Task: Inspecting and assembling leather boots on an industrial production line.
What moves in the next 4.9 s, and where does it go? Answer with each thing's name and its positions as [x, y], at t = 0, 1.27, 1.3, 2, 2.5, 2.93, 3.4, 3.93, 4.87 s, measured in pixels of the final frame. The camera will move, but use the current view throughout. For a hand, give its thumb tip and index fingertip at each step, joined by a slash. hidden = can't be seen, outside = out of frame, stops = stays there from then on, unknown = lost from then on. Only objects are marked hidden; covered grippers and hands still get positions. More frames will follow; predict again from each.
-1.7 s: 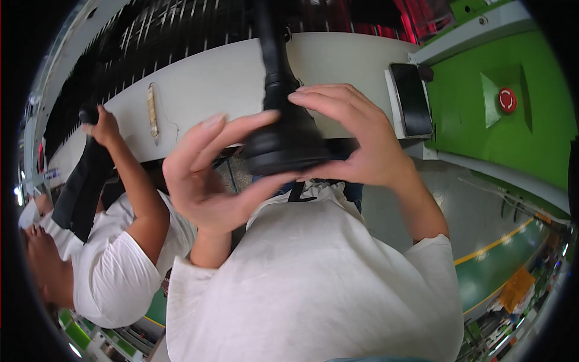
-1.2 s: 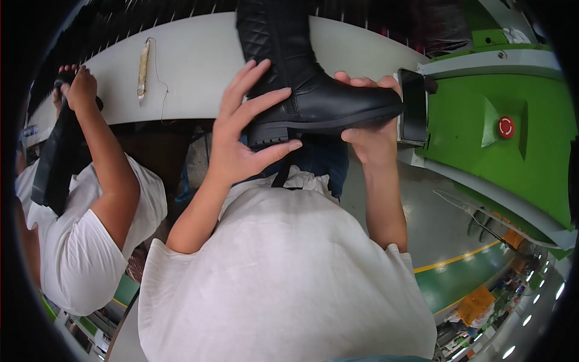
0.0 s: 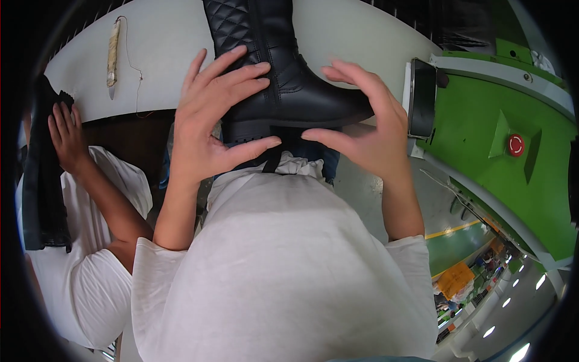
tall black boot with quilted back: [276, 72] [264, 52] [263, 52] [264, 59] [256, 55] [301, 50] [346, 73] [301, 61] [180, 9]
left hand: [271, 135]/[266, 82] [314, 137]/[326, 84] [313, 137]/[325, 85] [239, 93]/[205, 51] [290, 157]/[277, 86] [310, 108]/[304, 81] [414, 151]/[437, 34] [344, 90]/[321, 5] [286, 74]/[228, 23]
right hand: [307, 133]/[331, 70] [335, 133]/[338, 121] [336, 132]/[340, 114] [379, 71]/[352, 93] [445, 107]/[416, 136] [492, 109]/[441, 74] [492, 161]/[424, 125] [331, 104]/[327, 108] [369, 72]/[357, 76]

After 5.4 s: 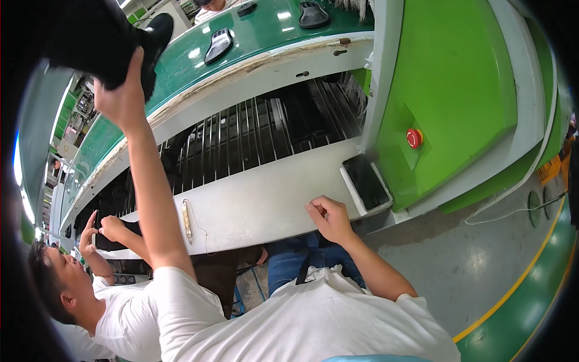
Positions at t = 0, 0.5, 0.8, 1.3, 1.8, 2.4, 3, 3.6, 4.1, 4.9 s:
tall black boot with quilted back: [109, 43] [126, 77] [126, 81] [126, 89] [127, 99] stops
smooth black boot with ankle strap: hidden hidden hidden hidden hidden [291, 184] [313, 195] [280, 174] [257, 172] [302, 194]
black rubber sole: [313, 14] [313, 14] [313, 14] hidden hidden [224, 37] [234, 210] stops
left hand: [141, 49]/[118, 58] [114, 83]/[98, 84] [255, 13]/[243, 13] [320, 25]/[308, 23] [313, 30]/[308, 31] [205, 26]/[204, 35] [230, 191]/[217, 166] [311, 200]/[257, 136] [265, 171]/[260, 156] [304, 232]/[298, 224]
right hand: [307, 206]/[311, 209] [302, 209]/[307, 211] [306, 205]/[310, 208] [277, 116]/[284, 107] [268, 101]/[270, 79] [266, 165]/[272, 152] [299, 161]/[312, 142] [293, 137]/[289, 167] [273, 153]/[279, 131] [318, 192]/[319, 176]

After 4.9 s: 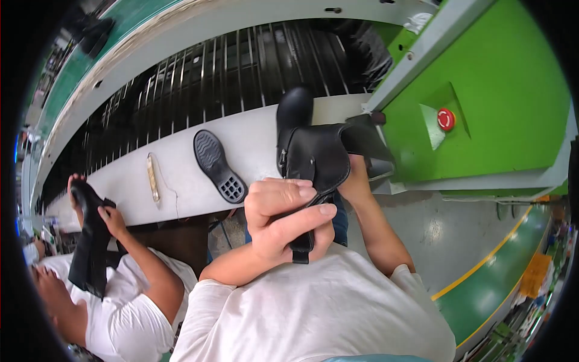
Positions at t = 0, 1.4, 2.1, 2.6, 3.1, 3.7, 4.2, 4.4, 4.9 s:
smooth black boot with ankle strap: [312, 154] [287, 212] [291, 203] [313, 189] [305, 196] [306, 206] [293, 217] stops
black rubber sole: [220, 167] [220, 167] [220, 167] [220, 167] [224, 168] [240, 155] [229, 121] stops
left hand: [322, 207]/[332, 204] [294, 151]/[285, 125] [280, 133]/[267, 113] [265, 99]/[260, 88] [210, 139]/[196, 134] [224, 100]/[246, 89] [178, 128]/[253, 95] [203, 128]/[252, 98] [257, 144]/[249, 103]
right hand: [321, 151]/[324, 132] [278, 163]/[286, 126] [298, 154]/[280, 140] [304, 143]/[285, 141] [303, 152]/[280, 155] [310, 166]/[277, 165] [308, 179]/[273, 170] stops

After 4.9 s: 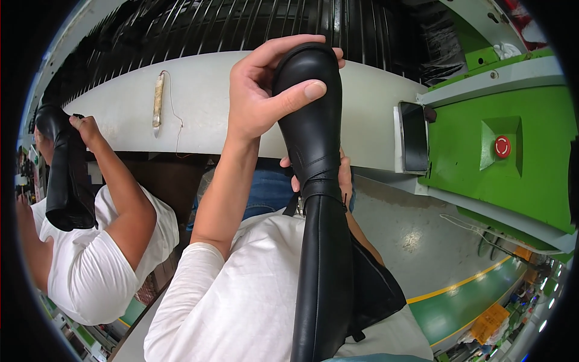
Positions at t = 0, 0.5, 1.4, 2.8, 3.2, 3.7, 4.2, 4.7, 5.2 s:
smooth black boot with ankle strap: [322, 192] [319, 190] [317, 193] [321, 208] [319, 210] [307, 224] [314, 221] [326, 224] [337, 214]
black rubber sole: [306, 46] [303, 46] [306, 50] [311, 45] [308, 51] [299, 81] [298, 124] [300, 143] [302, 145]
left hand: [321, 86]/[322, 37] [319, 83]/[317, 39] [314, 87]/[314, 43] [321, 105]/[320, 33] [314, 106]/[314, 44] [290, 131]/[285, 56] [265, 163]/[268, 99] [271, 194]/[276, 136] [278, 200]/[282, 142]
right hand: [350, 155]/[308, 128] [349, 153]/[309, 125] [341, 155]/[303, 130] [358, 172]/[308, 128] [353, 173]/[309, 131] [326, 189]/[308, 134] [313, 194]/[320, 140] [320, 203]/[327, 153] [334, 170]/[329, 142]

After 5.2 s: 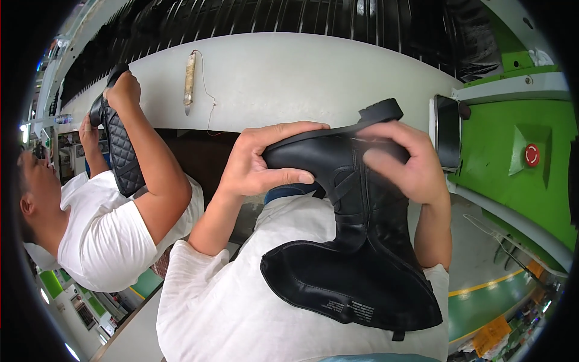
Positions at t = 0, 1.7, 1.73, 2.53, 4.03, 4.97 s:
smooth black boot with ankle strap: [366, 204] [337, 108] [337, 107] [333, 106] hidden hidden
black rubber sole: [337, 130] [322, 178] [322, 179] [333, 168] hidden hidden
short quilted black boot with buckles: hidden hidden hidden hidden [318, 54] [343, 68]
left hand: [309, 184]/[317, 126] [324, 186]/[313, 146] [324, 186]/[313, 147] [322, 182]/[313, 153] [363, 151]/[367, 91] [348, 98]/[343, 31]
right hand: [368, 159]/[365, 130] [336, 181]/[327, 174] [335, 181]/[328, 175] [335, 177]/[331, 133] [372, 100]/[376, 49] [428, 62]/[388, 45]

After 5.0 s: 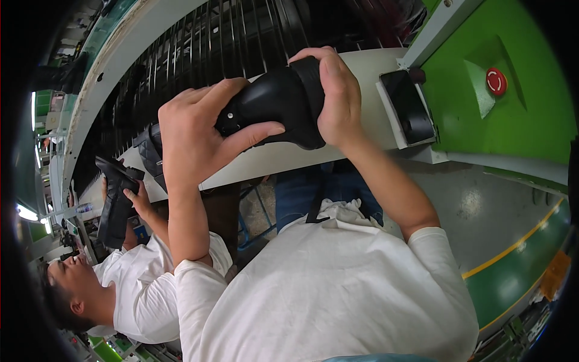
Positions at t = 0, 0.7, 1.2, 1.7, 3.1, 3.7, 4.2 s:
short quilted black boot with buckles: [258, 109] [268, 127] [282, 124] [291, 115] [279, 151] [277, 149] [264, 138]
left hand: [273, 130]/[243, 81] [279, 156]/[253, 112] [292, 155]/[265, 108] [305, 137]/[264, 103] [317, 190]/[292, 167] [311, 197]/[290, 179] [324, 135]/[306, 117]
right hand: [324, 60]/[293, 63] [332, 84]/[302, 88] [344, 88]/[312, 85] [329, 82]/[320, 82] [332, 168]/[340, 167] [333, 173]/[325, 149] [347, 160]/[335, 151]

